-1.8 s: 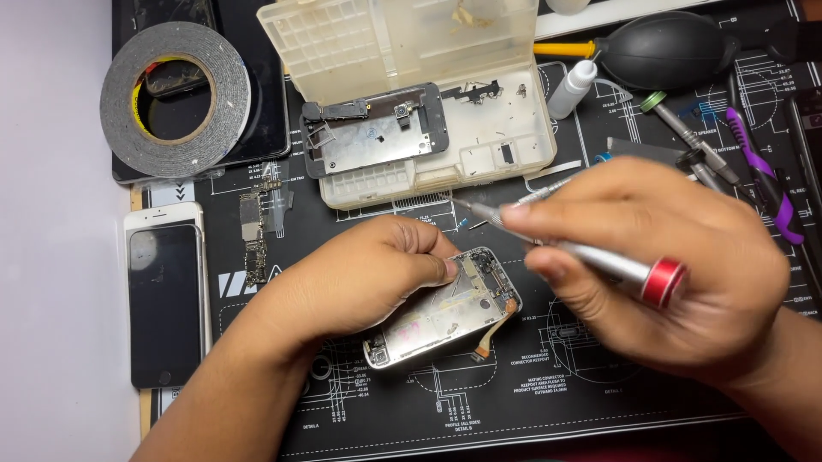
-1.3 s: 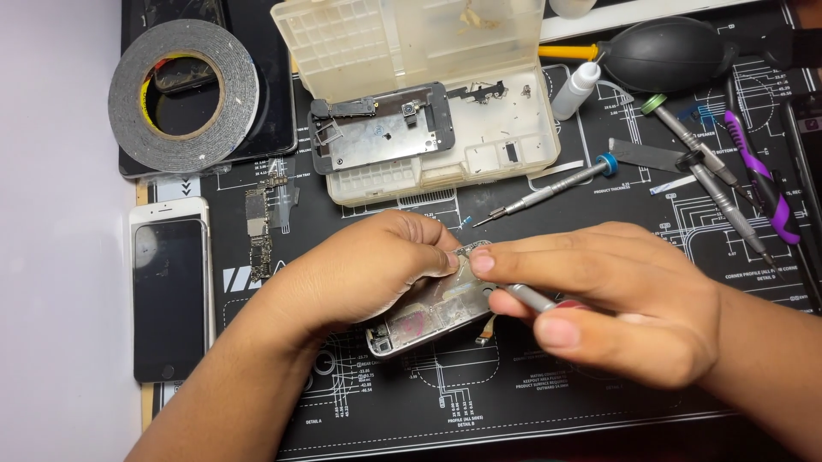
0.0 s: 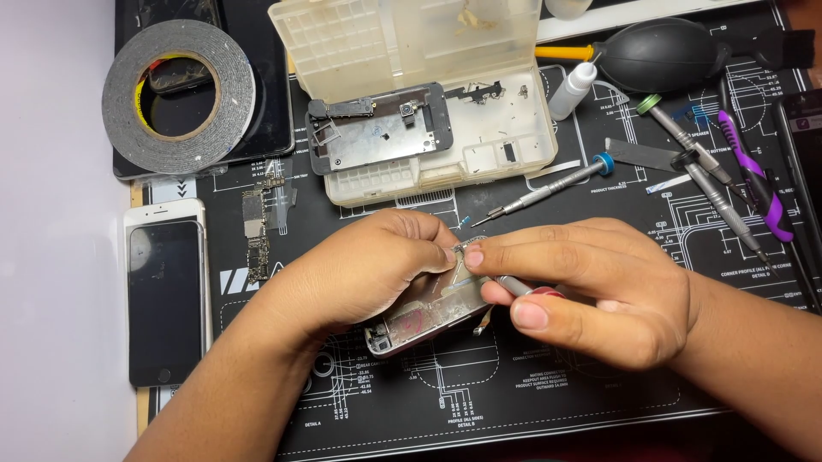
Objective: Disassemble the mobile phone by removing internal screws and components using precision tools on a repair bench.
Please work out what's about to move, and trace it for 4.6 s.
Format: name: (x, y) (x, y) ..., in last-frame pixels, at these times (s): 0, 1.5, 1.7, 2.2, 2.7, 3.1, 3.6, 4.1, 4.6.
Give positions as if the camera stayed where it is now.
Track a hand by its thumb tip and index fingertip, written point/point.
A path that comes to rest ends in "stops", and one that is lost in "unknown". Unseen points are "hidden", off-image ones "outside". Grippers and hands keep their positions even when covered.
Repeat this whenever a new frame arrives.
partly disassembled black phone: (434, 303) (463, 284) (472, 283) (508, 291) (510, 292) (515, 285) (530, 288) (412, 172) (453, 193)
silver screwdriver with red cap: (514, 286) (570, 269) (585, 256) (636, 222) (635, 233) (636, 231) (654, 230) (746, 192) (673, 143)
left hand: (442, 264)/(452, 274) (467, 230)/(470, 250) (473, 231)/(479, 245) (491, 234)/(501, 233) (496, 233)/(503, 235) (494, 232)/(497, 231) (507, 237)/(504, 239) (367, 152)/(377, 151) (446, 189)/(449, 165)
right hand: (522, 310)/(480, 264) (522, 269)/(605, 285) (540, 255)/(689, 278) (602, 220)/(804, 194) (593, 257)/outside (608, 244)/(818, 220) (643, 250)/outside outside/(726, 192) (650, 159)/(614, 149)

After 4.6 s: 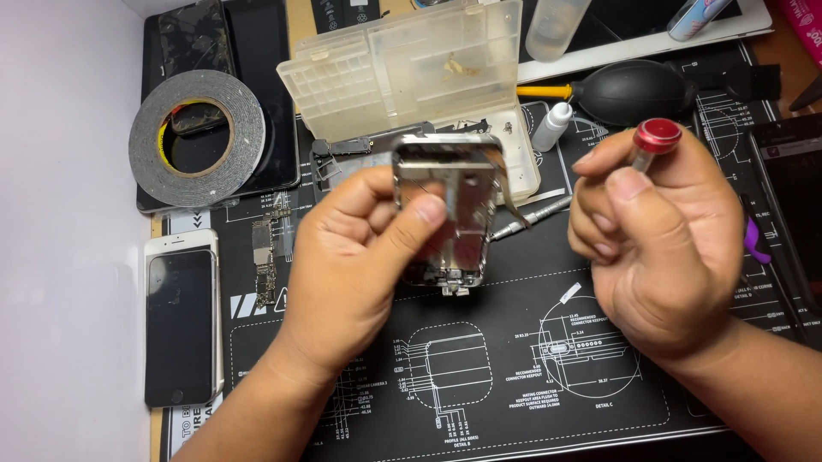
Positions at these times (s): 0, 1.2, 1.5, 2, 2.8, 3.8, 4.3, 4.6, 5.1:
partly disassembled black phone: (444, 212) (485, 266) (495, 298) (502, 305) (484, 260) (450, 235) (452, 236) (459, 248) (451, 274)
silver screwdriver with red cap: (640, 164) (623, 332) (631, 333) (623, 337) (606, 209) (581, 214) (578, 206) (578, 225) (556, 251)
left hand: (437, 209)/(440, 187) (454, 288)/(503, 272) (469, 282)/(508, 274) (470, 284)/(513, 272) (477, 261)/(479, 228) (440, 228)/(446, 200) (437, 226)/(443, 195) (447, 244)/(456, 222) (438, 267)/(450, 259)
right hand: (620, 178)/(589, 170) (548, 317)/(543, 294) (557, 327)/(546, 296) (537, 334)/(537, 300) (540, 199)/(525, 194) (515, 211)/(520, 210) (525, 217)/(523, 210) (515, 233)/(530, 223) (501, 273)/(521, 267)

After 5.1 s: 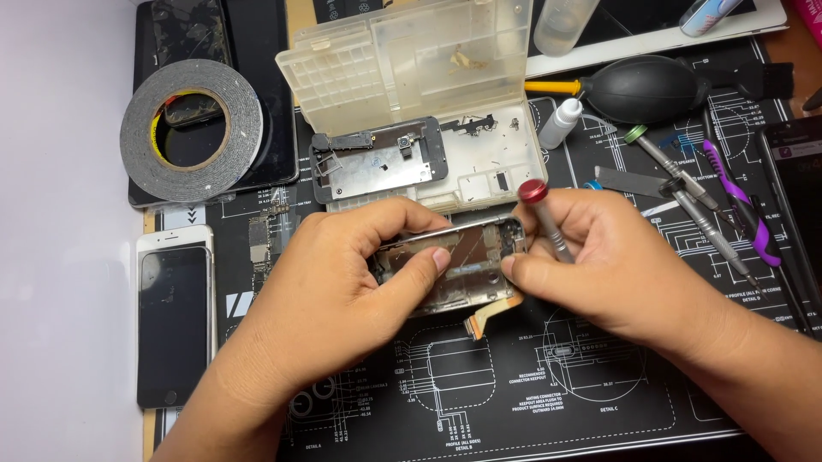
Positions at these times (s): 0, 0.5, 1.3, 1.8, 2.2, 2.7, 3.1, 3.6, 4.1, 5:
partly disassembled black phone: (452, 267) (453, 271) (457, 277) (449, 298) (447, 314) (425, 287) (471, 312) (450, 268) (448, 267) (485, 312)
silver screwdriver with red cap: (559, 244) (546, 236) (549, 248) (536, 271) (527, 285) (557, 265) (601, 341) (596, 360) (574, 425) (586, 373)
left hand: (439, 259)/(451, 252) (441, 265)/(447, 258) (444, 276)/(453, 268) (434, 299)/(441, 287) (429, 307)/(430, 295) (414, 303)/(404, 285) (461, 325)/(441, 336) (419, 315)/(430, 342) (426, 328)/(412, 349) (463, 277)/(470, 289)
right hand: (502, 267)/(523, 260) (509, 255)/(518, 273) (515, 273)/(485, 276) (508, 303)/(502, 306) (498, 317)/(482, 322) (488, 311)/(510, 286) (517, 386)/(558, 326) (514, 365)/(540, 336) (538, 379)/(523, 365) (514, 372)/(531, 339)

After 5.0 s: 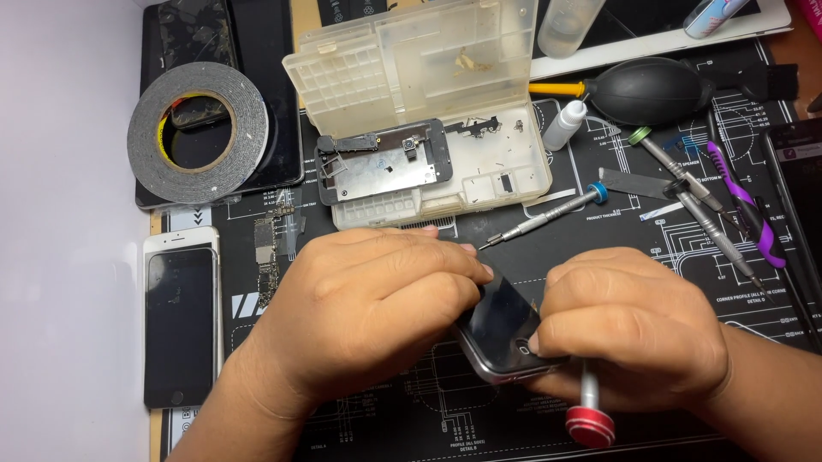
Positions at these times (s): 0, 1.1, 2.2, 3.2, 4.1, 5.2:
partly disassembled black phone: (488, 314) (473, 274) (469, 299) (444, 290) (435, 175) (434, 194)
silver screwdriver with red cap: (590, 375) (556, 259) (552, 250) (531, 226) (570, 198) (550, 231)
left hand: (465, 279)/(473, 291) (488, 298)/(432, 246) (477, 268)/(452, 205) (454, 259)/(453, 222) (422, 219)/(410, 159) (382, 206)/(406, 156)
right hand: (517, 374)/(534, 341) (496, 270)/(516, 263) (521, 214)/(468, 212) (503, 242)/(499, 258) (533, 196)/(536, 202) (519, 241)/(511, 245)

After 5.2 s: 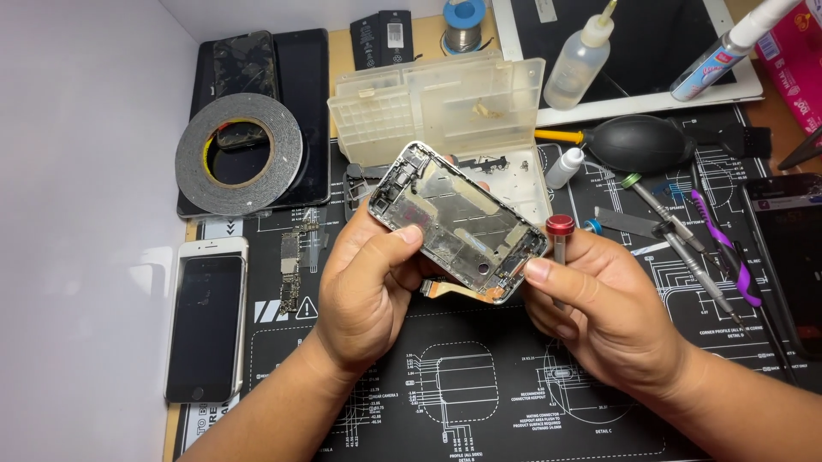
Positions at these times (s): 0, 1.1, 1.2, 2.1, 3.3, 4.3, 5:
partly disassembled black phone: (457, 222) (469, 242) (465, 238) (425, 265) (409, 315) stops
silver screwdriver with red cap: (559, 261) (559, 269) (557, 271) (523, 328) (481, 439) (482, 444) (471, 437)
left hand: (412, 230)/(434, 188) (421, 228)/(474, 198) (418, 223)/(458, 206) (397, 248)/(418, 217) (396, 260)/(429, 259) (405, 253)/(436, 261) (408, 245)/(437, 259)
right hand: (531, 268)/(523, 272) (512, 259)/(513, 255) (510, 262)/(508, 251) (464, 356)/(465, 295) (462, 395)/(433, 392) (471, 400)/(447, 390) (459, 391)/(433, 381)

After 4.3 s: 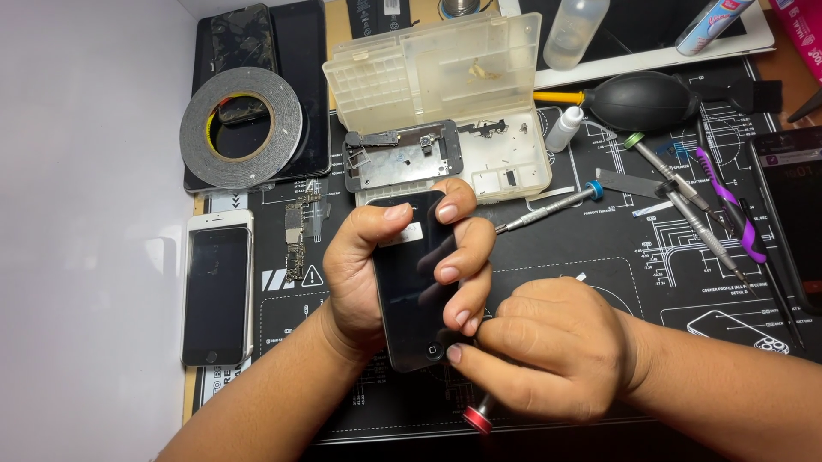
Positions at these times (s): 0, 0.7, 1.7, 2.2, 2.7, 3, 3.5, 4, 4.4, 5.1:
partly disassembled black phone: (416, 280) (419, 276) (468, 181) (487, 169) (467, 244) (469, 245) (481, 253) (483, 258) (484, 254) (489, 259)
silver screwdriver with red cap: (488, 400) (477, 394) (562, 275) (606, 202) (553, 315) (544, 348) (538, 360) (542, 352) (539, 345) (569, 313)
left hand: (409, 216)/(440, 224) (411, 208)/(441, 222) (429, 198)/(453, 146) (471, 204)/(449, 157) (442, 228)/(453, 234) (437, 249)/(444, 257) (458, 249)/(458, 258) (466, 247)/(459, 261) (466, 242)/(456, 261) (466, 244)/(466, 252)
right hand: (477, 360)/(453, 351) (465, 351)/(439, 343) (516, 245)/(548, 235) (564, 173)/(560, 177) (485, 318)/(484, 287) (479, 332)/(497, 313) (507, 310)/(491, 306) (511, 333)/(515, 317) (500, 334)/(502, 315) (509, 313)/(521, 279)

